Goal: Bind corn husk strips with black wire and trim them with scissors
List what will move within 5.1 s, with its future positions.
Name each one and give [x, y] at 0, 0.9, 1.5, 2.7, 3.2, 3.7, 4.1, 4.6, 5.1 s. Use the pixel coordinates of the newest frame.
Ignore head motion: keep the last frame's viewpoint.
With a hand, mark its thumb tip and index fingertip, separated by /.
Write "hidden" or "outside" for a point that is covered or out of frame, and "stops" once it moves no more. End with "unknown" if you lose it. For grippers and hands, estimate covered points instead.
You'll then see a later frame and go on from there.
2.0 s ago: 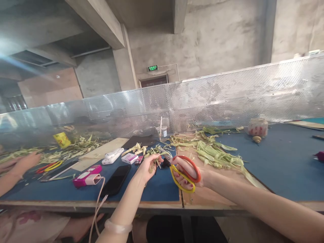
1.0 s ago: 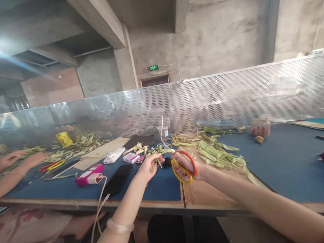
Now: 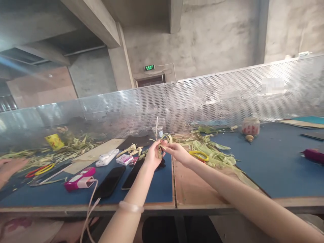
braided bunch of corn husk strips: [162, 143] [170, 148] [171, 149] [169, 147] [171, 147] [169, 145] [172, 144] stops
left hand: [160, 141]/[161, 142] [169, 147]/[171, 148] [171, 149]/[172, 151] [171, 149]/[170, 145] [172, 151]/[172, 149] [168, 148]/[168, 147] [167, 148]/[167, 147] [171, 151]/[170, 149] [170, 150]/[169, 149]
right hand: [164, 148]/[162, 151] [179, 140]/[179, 142] [175, 144]/[176, 147] [174, 149]/[176, 153] [175, 150]/[177, 154] [173, 152]/[170, 152] [173, 150]/[171, 150] [177, 148]/[174, 151] [173, 149]/[171, 147]

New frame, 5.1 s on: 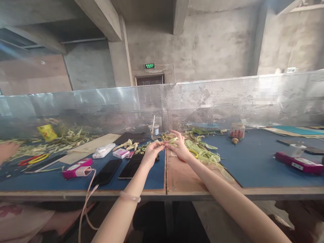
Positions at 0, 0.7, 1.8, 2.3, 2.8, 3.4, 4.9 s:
braided bunch of corn husk strips: [167, 142] [163, 145] [162, 147] [160, 164] [162, 174] stops
left hand: [164, 146]/[163, 145] [160, 144]/[159, 142] [163, 147]/[159, 145] [159, 168]/[156, 161] [160, 171]/[159, 165] [161, 171]/[161, 168] [160, 167]/[160, 170]
right hand: [167, 145]/[165, 143] [163, 149]/[159, 148] [166, 145]/[163, 147] [164, 173]/[162, 177] [165, 167]/[162, 164] [164, 167]/[162, 169] [164, 168]/[164, 171]

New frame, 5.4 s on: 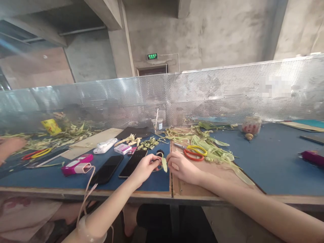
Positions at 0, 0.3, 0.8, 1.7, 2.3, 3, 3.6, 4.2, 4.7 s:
braided bunch of corn husk strips: [164, 163] [164, 161] [164, 168] [161, 141] [157, 135] [162, 139] [161, 143] [164, 143] [165, 144]
bundle of black wire: [160, 153] [165, 164] [167, 175] [160, 169] [154, 149] hidden hidden hidden hidden
left hand: [162, 161]/[162, 162] [163, 156]/[162, 156] [163, 162]/[160, 162] [161, 136]/[159, 135] [157, 131]/[154, 131] [164, 139]/[160, 140] [161, 142]/[159, 143] [165, 146]/[164, 147] [165, 147]/[165, 148]
right hand: [171, 167]/[169, 170] [173, 162]/[171, 166] [171, 165]/[172, 167] [168, 139]/[168, 142] [155, 160]/[153, 149] [164, 148]/[165, 147] [166, 151]/[166, 155] [168, 153]/[174, 151] [171, 151]/[171, 150]

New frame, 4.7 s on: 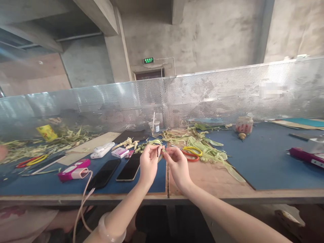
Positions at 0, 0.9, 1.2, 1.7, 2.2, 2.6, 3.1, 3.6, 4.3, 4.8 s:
braided bunch of corn husk strips: [159, 146] [158, 146] [155, 144] [156, 147] [156, 146] [157, 147] [160, 172] [161, 170] [158, 168] [158, 168]
short piece of black wire: [158, 152] [155, 151] [151, 149] [153, 151] [150, 153] [151, 158] [153, 163] [154, 168] [154, 167] [158, 167]
left hand: [160, 149]/[160, 150] [159, 148]/[158, 148] [155, 146]/[154, 146] [156, 149]/[155, 149] [157, 149]/[155, 149] [155, 149]/[155, 148] [158, 168]/[160, 168] [157, 170]/[160, 170] [156, 168]/[158, 168] [154, 168]/[156, 166]
right hand: [165, 153]/[166, 152] [164, 154]/[165, 149] [159, 152]/[161, 149] [159, 154]/[159, 152] [161, 154]/[162, 150] [158, 153]/[156, 148] [166, 167]/[159, 166] [168, 175]/[161, 180] [161, 163]/[160, 167] [165, 166]/[163, 172]

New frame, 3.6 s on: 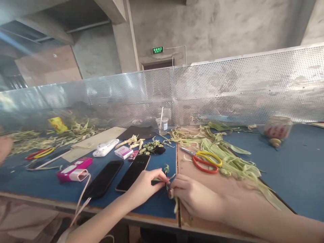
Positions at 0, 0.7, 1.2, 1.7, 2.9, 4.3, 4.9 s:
short piece of black wire: [161, 181] [161, 180] [166, 179] [167, 178] [165, 174] [168, 173] [167, 176]
left hand: [165, 185]/[169, 184] [164, 182]/[167, 181] [162, 181]/[164, 178] [162, 180]/[164, 177] [166, 177]/[165, 175] [163, 177]/[165, 176] [165, 180]/[167, 178]
right hand: [180, 194]/[171, 201] [171, 174]/[169, 180] [175, 179]/[172, 187] [175, 178]/[173, 186] [169, 173]/[168, 177] [174, 182]/[176, 187] [174, 181]/[173, 188]

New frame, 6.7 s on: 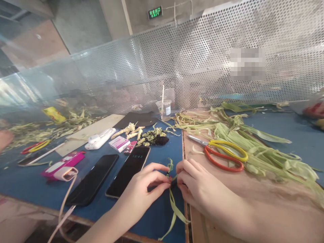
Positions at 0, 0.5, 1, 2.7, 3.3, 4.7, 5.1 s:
braided bunch of corn husk strips: [171, 190] [170, 189] [171, 189] [169, 179] [171, 185] [171, 182] [170, 182]
short piece of black wire: [174, 182] [172, 180] [172, 181] [213, 175] stops
left hand: [166, 184]/[170, 188] [165, 185]/[170, 188] [165, 184]/[170, 188] [169, 186]/[176, 182] [168, 185]/[172, 186] [168, 184]/[174, 188] [167, 186]/[175, 184]
right hand: [183, 180]/[182, 189] [181, 178]/[171, 186] [180, 180]/[174, 183] [213, 176]/[222, 182] [184, 206]/[187, 206] [183, 206]/[183, 211] [179, 206]/[179, 211]

